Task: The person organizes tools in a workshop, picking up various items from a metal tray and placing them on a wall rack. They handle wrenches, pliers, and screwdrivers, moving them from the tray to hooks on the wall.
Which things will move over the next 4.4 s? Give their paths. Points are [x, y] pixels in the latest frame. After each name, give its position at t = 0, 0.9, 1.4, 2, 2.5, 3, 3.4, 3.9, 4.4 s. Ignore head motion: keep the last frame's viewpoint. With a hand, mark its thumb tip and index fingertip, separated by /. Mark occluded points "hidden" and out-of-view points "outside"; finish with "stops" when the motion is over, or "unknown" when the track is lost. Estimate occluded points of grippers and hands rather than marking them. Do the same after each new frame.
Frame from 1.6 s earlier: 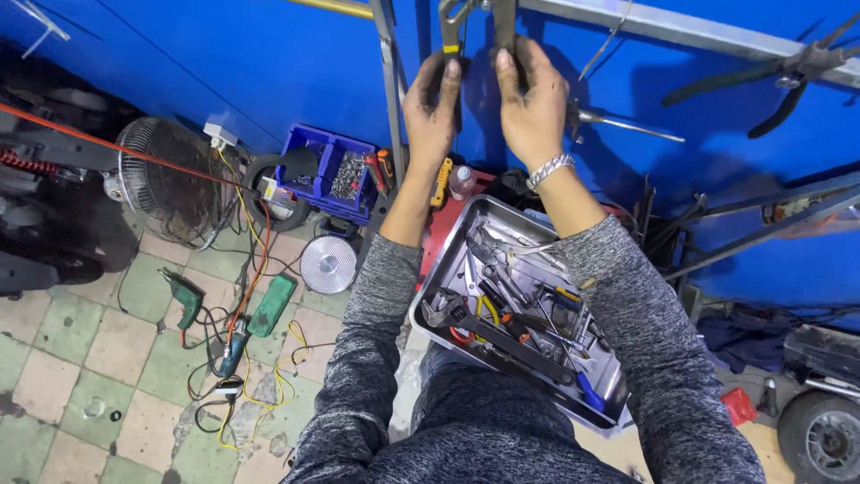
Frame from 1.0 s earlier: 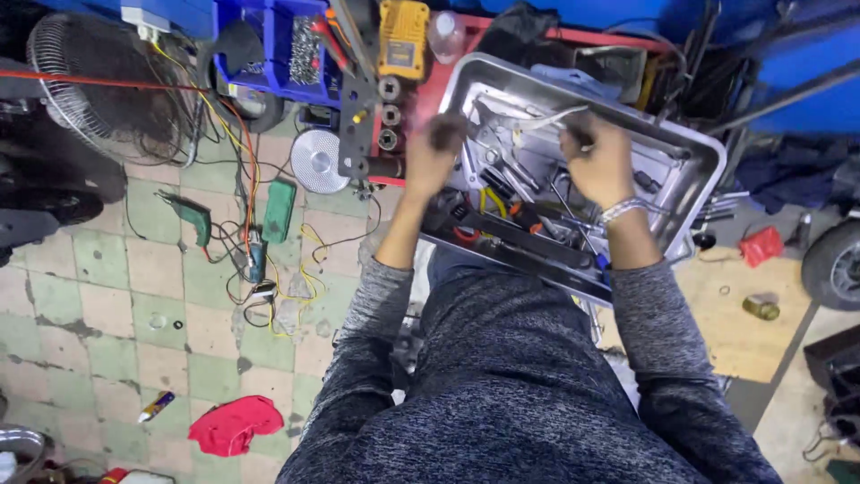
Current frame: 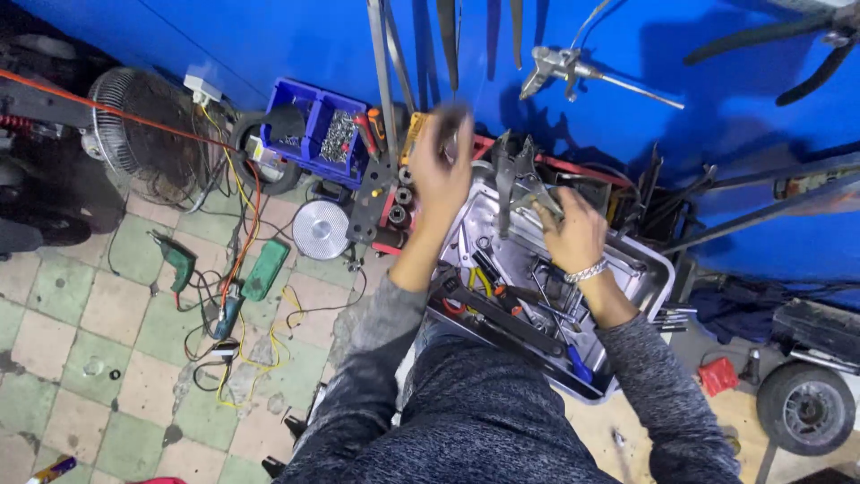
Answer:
groove-joint pliers with yellow band: [481, 30] outside outside stops
silver locking pliers: [517, 181] [490, 216] [494, 193] outside outside hidden hidden hidden hidden
dark steel pliers: hidden hidden hidden hidden hidden outside outside outside [318, 25]
left hand: [472, 123]/[463, 104] outside [417, 7]/outside outside outside [340, 56]/[335, 40] outside outside [356, 57]/[309, 25]
right hand: [538, 207]/[552, 203] [506, 237]/[525, 218] [509, 224]/[516, 212] outside outside [434, 214]/[449, 173] [447, 223]/[450, 196] [447, 221]/[450, 196] [441, 219]/[436, 195]

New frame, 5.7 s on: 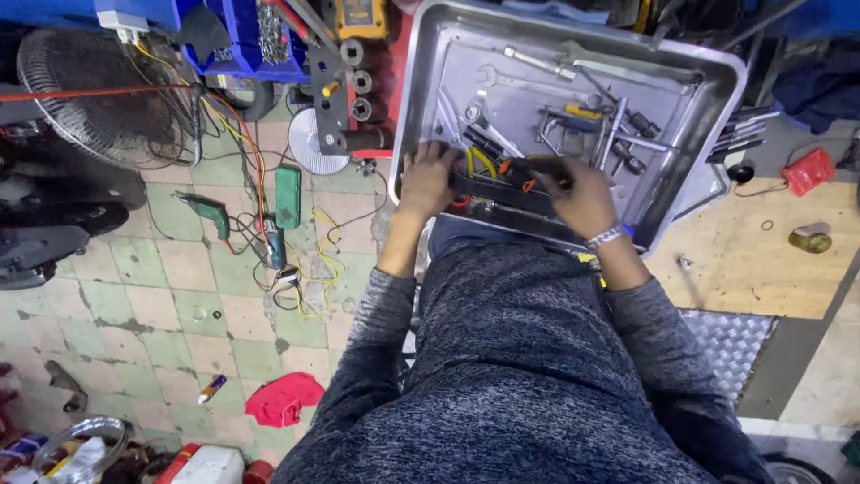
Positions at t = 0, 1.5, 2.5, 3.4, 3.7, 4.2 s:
large black adjustable wrench: [500, 192] [819, 167] hidden hidden hidden hidden
shiny combination wrench: [494, 134] [477, 97] [580, 82] hidden hidden hidden
left hand: [452, 186]/[456, 151] [497, 117]/[499, 107] [603, 96]/[593, 91] unknown
right hand: [545, 176]/[548, 163] [731, 184]/[700, 196] unknown

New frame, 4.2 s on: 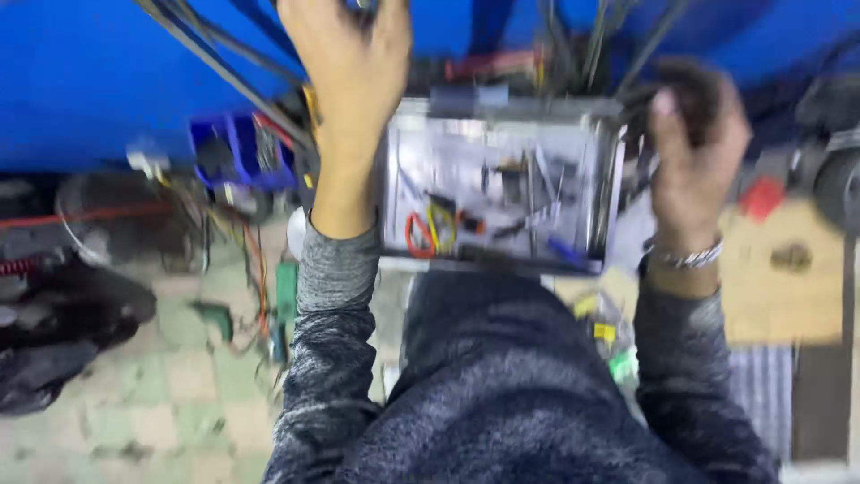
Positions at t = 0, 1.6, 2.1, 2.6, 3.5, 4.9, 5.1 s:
medium combination wrench: hidden hidden [504, 139] [490, 143] hidden outside hidden
long combination wrench: hidden hidden hidden [537, 138] [617, 158] [547, 45] [514, 90]
right hand: [654, 90]/[661, 66] [537, 237]/[543, 229] [562, 138]/[553, 113] [556, 157]/[557, 137] [609, 192]/[612, 196] [537, 110]/[513, 112] [521, 122]/[504, 148]

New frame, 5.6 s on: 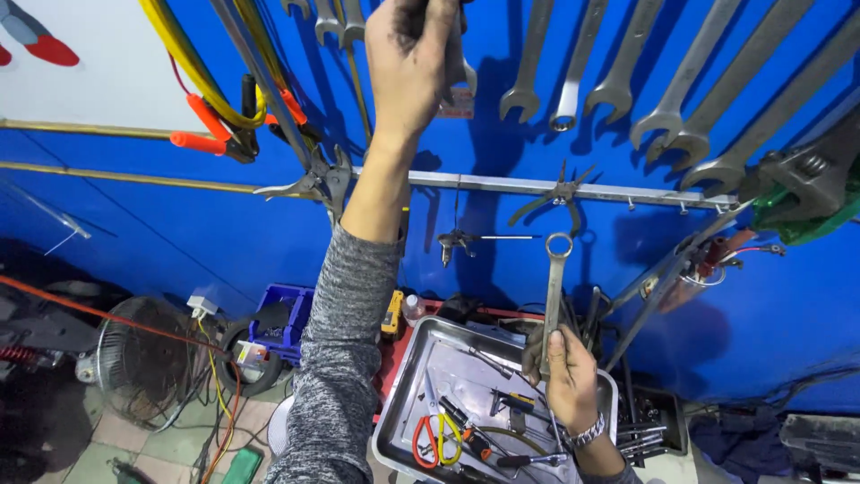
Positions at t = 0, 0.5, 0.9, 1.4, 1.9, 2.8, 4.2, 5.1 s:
medium combination wrench: [457, 60] [370, 21] [379, 5] [379, 5] hidden hidden hidden hidden
long combination wrench: [552, 307] [536, 181] [514, 104] outside hidden hidden hidden hidden
scissors with red and yellow handles: [437, 433] [437, 433] [437, 433] [437, 433] [437, 433] [462, 412] [590, 312] hidden
left hand: outside/[450, 34] outside/[402, 31] [418, 8]/outside [412, 179]/[408, 164] [406, 369]/[402, 370] [452, 426]/[453, 423] [552, 320]/[554, 311] [433, 407]/[436, 395]
right hand: [555, 332]/[533, 343] [532, 235]/[504, 236] [516, 149]/[476, 159] [491, 6]/[461, 39] [518, 394]/[520, 398] [487, 396]/[468, 413] [601, 329]/[613, 317] unknown

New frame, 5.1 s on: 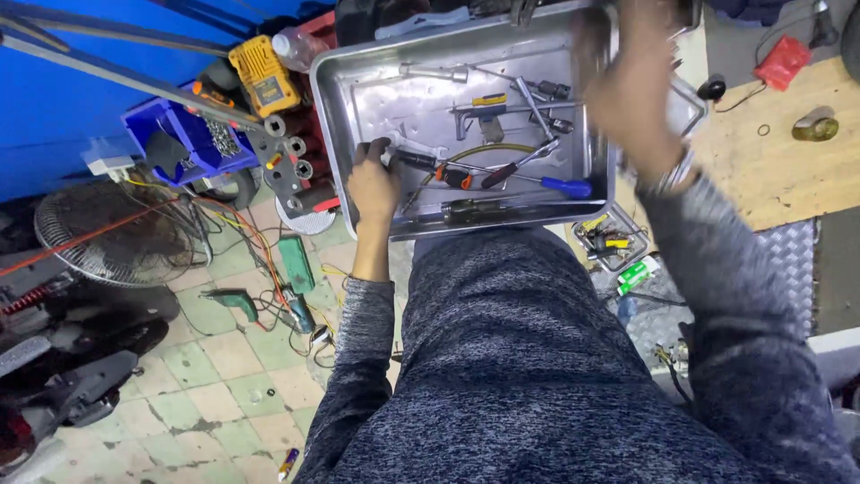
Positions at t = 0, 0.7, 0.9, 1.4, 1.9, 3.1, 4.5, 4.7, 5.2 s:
blue-handled screwdriver: [554, 184] [567, 189] [570, 163] [521, 130] [364, 147] [165, 221] [263, 115] [263, 115] hidden
orange and black screwdriver: [447, 175] [447, 175] [442, 181] [265, 169] [203, 115] [230, 95] stops
left hand: [394, 160]/[390, 145] [412, 204]/[403, 184] [431, 191]/[432, 170] [293, 180]/[264, 172] [224, 113]/[198, 111] [199, 199]/[190, 199] [238, 105]/[240, 109] [236, 111]/[233, 109] [227, 125]/[220, 130]

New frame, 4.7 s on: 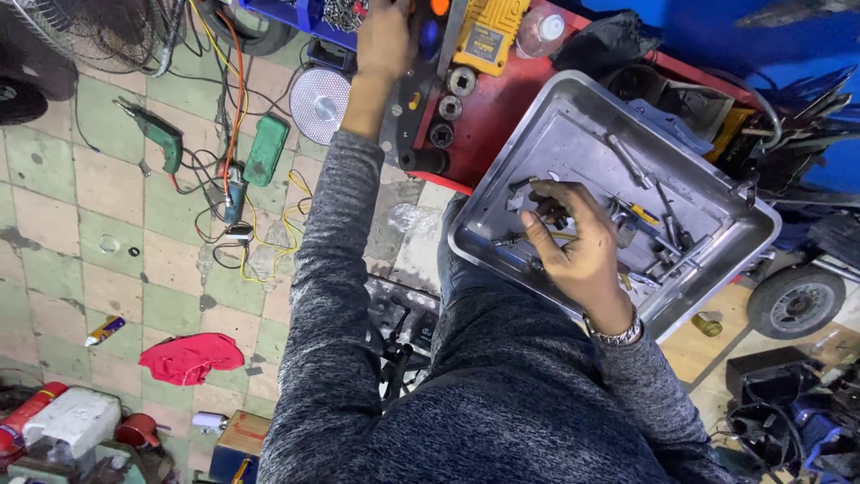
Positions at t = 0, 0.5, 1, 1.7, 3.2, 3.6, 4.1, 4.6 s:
ratchet with dark red handle: [612, 260] [612, 260] [612, 260] [612, 260] [609, 254] [594, 342] [610, 371] [601, 334]
slim dark metal hand tool: [561, 283] [561, 283] [561, 283] [576, 287] [428, 92] [473, 112] stops
left hand: [415, 11]/[410, 4] [406, 26]/[390, 20] [577, 232]/[589, 230] [547, 283]/[565, 261] [423, 101]/[408, 76] [625, 321]/[636, 316] [565, 320]/[574, 314] [596, 344]/[604, 342]
right hand: [527, 214]/[535, 189] [601, 249]/[615, 225] [655, 291]/[658, 279] [603, 310]/[603, 299] [649, 260]/[657, 275] [624, 332]/[643, 324] [665, 375]/[649, 366] [623, 335]/[619, 333]

